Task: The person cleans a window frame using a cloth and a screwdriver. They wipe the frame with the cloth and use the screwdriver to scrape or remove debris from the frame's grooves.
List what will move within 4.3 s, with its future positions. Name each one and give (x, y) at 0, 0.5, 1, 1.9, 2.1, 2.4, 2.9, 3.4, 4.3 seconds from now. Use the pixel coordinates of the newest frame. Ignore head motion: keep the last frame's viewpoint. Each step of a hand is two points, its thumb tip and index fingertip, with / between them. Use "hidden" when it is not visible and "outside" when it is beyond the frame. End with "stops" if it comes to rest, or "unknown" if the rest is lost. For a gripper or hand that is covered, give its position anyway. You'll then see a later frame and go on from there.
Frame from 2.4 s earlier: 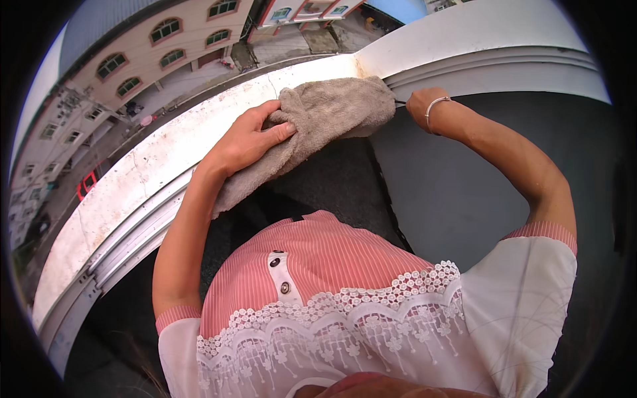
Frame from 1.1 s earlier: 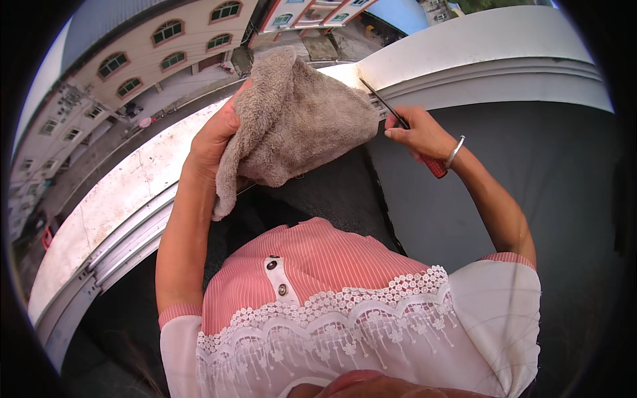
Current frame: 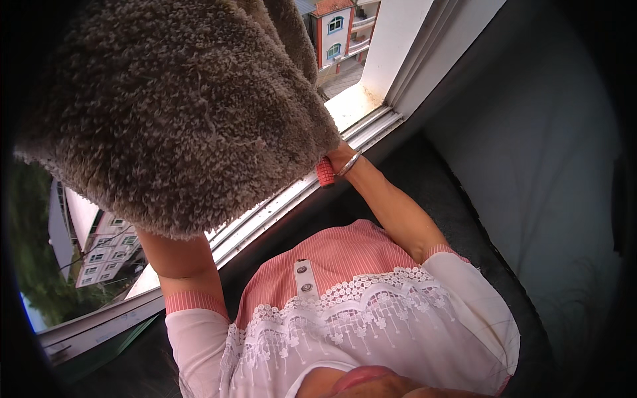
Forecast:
gray-brown cloth: (184, 109) (285, 142) (308, 150) (305, 153) (303, 157) (292, 170) (306, 159) (298, 159) (296, 165)
red-handled screwdriver: (323, 169) (415, 104) (408, 209) (411, 123) (413, 120) (348, 165) (410, 113) (409, 116) (416, 127)
left hand: (119, 116)/(138, 97) (202, 131)/(219, 126) (235, 181)/(252, 173) (235, 184)/(250, 172) (242, 182)/(256, 173) (245, 178)/(258, 169) (253, 181)/(264, 170) stops
right hand: (297, 126)/(291, 118) (418, 124)/(422, 107) (397, 211)/(390, 198) (425, 129)/(431, 132) (412, 119)/(420, 124) (356, 166)/(364, 162) (418, 112)/(416, 111) (426, 115)/(431, 116) (413, 136)/(416, 134)

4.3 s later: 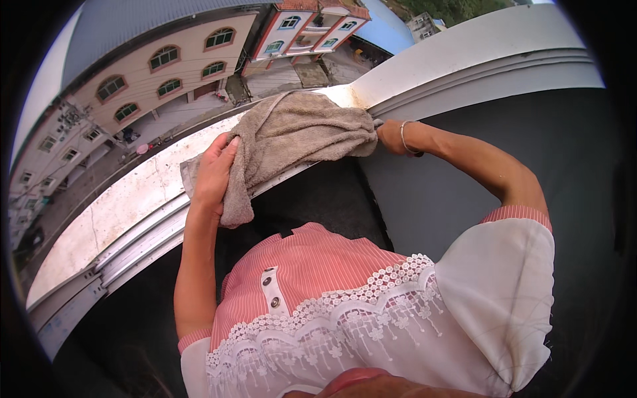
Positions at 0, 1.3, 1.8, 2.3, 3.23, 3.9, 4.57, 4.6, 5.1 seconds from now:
gray-brown cloth: (289, 137) (184, 203) (131, 220) (155, 54) (183, 230) (199, 224) (193, 241) (191, 245) (157, 256)
red-handled screwdriver: (396, 139) (266, 175) (234, 148) (197, 114) (225, 193) (128, 260) (179, 214) (181, 222) (136, 259)
left hand: (235, 136)/(247, 130) (131, 258)/(124, 260) (120, 250)/(111, 255) (159, 46)/(144, 40) (117, 282)/(113, 280) (117, 281)/(106, 285) (105, 281)/(101, 285) (99, 287)/(96, 296) (117, 281)/(105, 282)
right hand: (393, 145)/(393, 145) (282, 169)/(238, 182) (170, 242)/(154, 244) (175, 127)/(151, 96) (256, 196)/(218, 194) (137, 258)/(130, 258) (195, 218)/(166, 222) (200, 228)/(168, 229) (147, 259)/(127, 258)

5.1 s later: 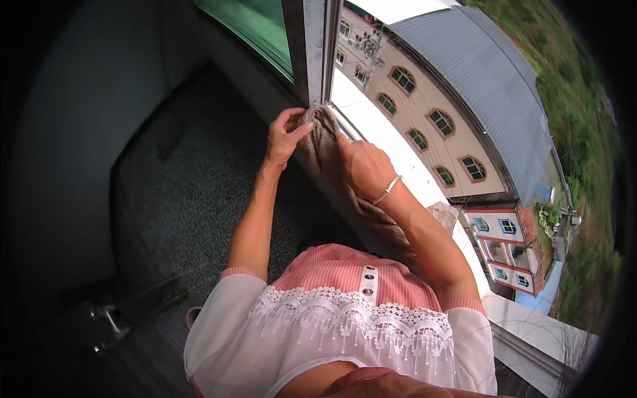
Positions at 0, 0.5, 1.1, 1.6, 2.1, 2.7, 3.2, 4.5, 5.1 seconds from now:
gray-brown cloth: (336, 164) (353, 184) (364, 194) (364, 192) (368, 182) (373, 183) (379, 185) (359, 121) (446, 144)
red-handled screwdriver: (346, 145) (365, 168) (385, 196) (392, 221) (443, 229) (443, 230) (415, 228) (364, 160) (455, 262)
left hand: (313, 123)/(306, 111) (340, 162)/(336, 148) (352, 161)/(342, 160) (315, 131)/(324, 118) (278, 110)/(286, 109) (288, 135)/(297, 133) (334, 131)/(329, 118) (348, 111)/(338, 99) (403, 88)/(410, 72)
right hand: (349, 156)/(343, 136) (371, 186)/(372, 164) (390, 209)/(383, 189) (391, 233)/(394, 203) (428, 234)/(435, 237) (433, 236)/(442, 215) (425, 247)/(417, 220) (357, 157)/(352, 140) (446, 273)/(444, 253)

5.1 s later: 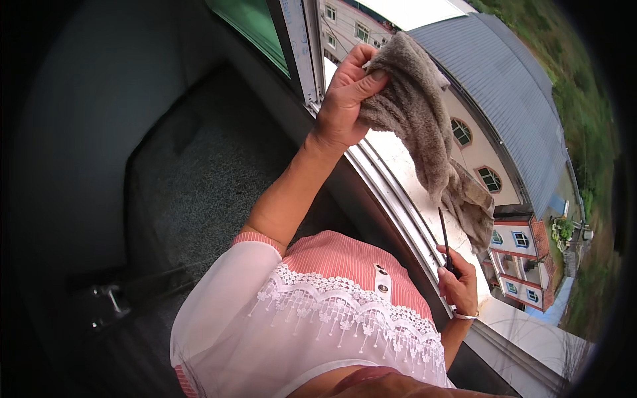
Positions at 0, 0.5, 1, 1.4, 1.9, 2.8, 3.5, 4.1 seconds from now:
gray-brown cloth: (423, 124) (355, 182) (353, 182) (335, 170) (319, 158) (323, 162) (325, 166) (335, 171)
red-handled screwdriver: (449, 259) (352, 134) (361, 148) (350, 160) (327, 137) (339, 142) (345, 146) (344, 130)
left hand: (375, 73)/(383, 58) (285, 180)/(294, 176) (290, 169)/(296, 170) (307, 133)/(303, 117) (299, 129)/(297, 111) (302, 150)/(306, 131) (297, 156)/(300, 143) (297, 167)/(303, 159)
right hand: (439, 270)/(438, 250) (357, 140)/(350, 133) (369, 161)/(367, 148) (355, 170)/(355, 150) (330, 145)/(337, 133) (348, 150)/(351, 148) (348, 155)/(346, 134) (352, 138)/(353, 133)

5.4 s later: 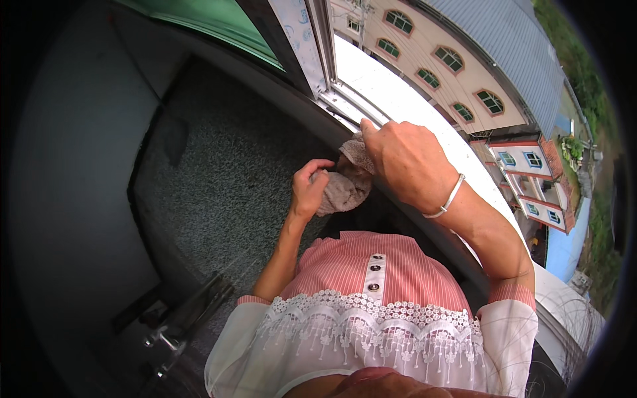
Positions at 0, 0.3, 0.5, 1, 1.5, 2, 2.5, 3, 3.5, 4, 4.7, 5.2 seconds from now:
gray-brown cloth: (350, 177) (349, 180) (360, 169) (359, 170) (372, 168) (354, 155) (365, 154) (366, 155) (350, 152) (381, 164) stops
red-handled screwdriver: (366, 132) (354, 127) (367, 123) (365, 122) (389, 134) (378, 143) (388, 143) (390, 139) (369, 125) (397, 138) (416, 135) (383, 117)
left hand: (326, 173)/(331, 165) (326, 174)/(333, 165) (325, 176)/(331, 168) (324, 175)/(334, 168) (322, 165)/(321, 139) (328, 134)/(321, 104) (337, 129)/(337, 98) (328, 124)/(319, 91) (332, 125)/(323, 96) (326, 131)/(315, 94) (329, 144)/(325, 102) (335, 141)/(346, 114)
right hand: (376, 144)/(375, 126) (362, 140)/(358, 115) (384, 139)/(386, 133) (382, 138)/(384, 137) (411, 154)/(396, 129) (387, 150)/(394, 153) (396, 151)/(393, 127) (402, 158)/(392, 137) (380, 144)/(374, 126) (407, 154)/(395, 135) (416, 154)/(404, 121) (398, 135)/(382, 109)

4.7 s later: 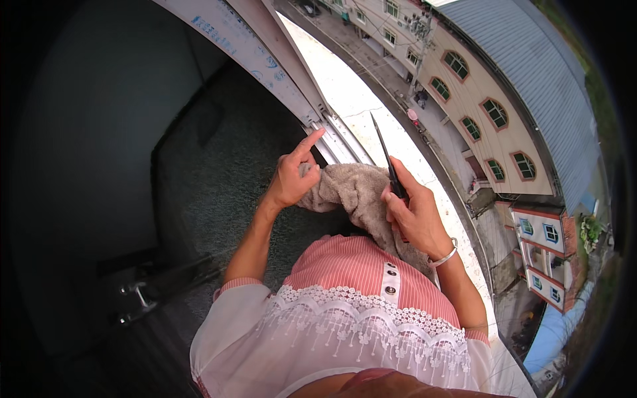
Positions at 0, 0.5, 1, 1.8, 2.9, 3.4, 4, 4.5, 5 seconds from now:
gray-brown cloth: (360, 197) (357, 199) (361, 203) (363, 211) (358, 197) (383, 210) (380, 210) (386, 220) (399, 195)
red-handled screwdriver: (395, 179) (367, 154) (373, 164) (373, 151) (371, 164) (371, 143) (378, 152) (356, 159) (343, 168)
left hand: (315, 168)/(321, 129) (323, 166)/(338, 145) (319, 168)/(334, 148) (315, 171)/(328, 151) (322, 163)/(338, 144) (328, 162)/(342, 144) (322, 161)/(336, 143) (323, 160)/(336, 141) (340, 171)/(337, 145)
right hand: (388, 197)/(389, 163) (377, 175)/(370, 147) (382, 181)/(377, 155) (376, 160)/(367, 134) (380, 188)/(371, 158) (374, 150)/(361, 140) (380, 153)/(378, 162) (353, 153)/(342, 151) (345, 153)/(337, 152)

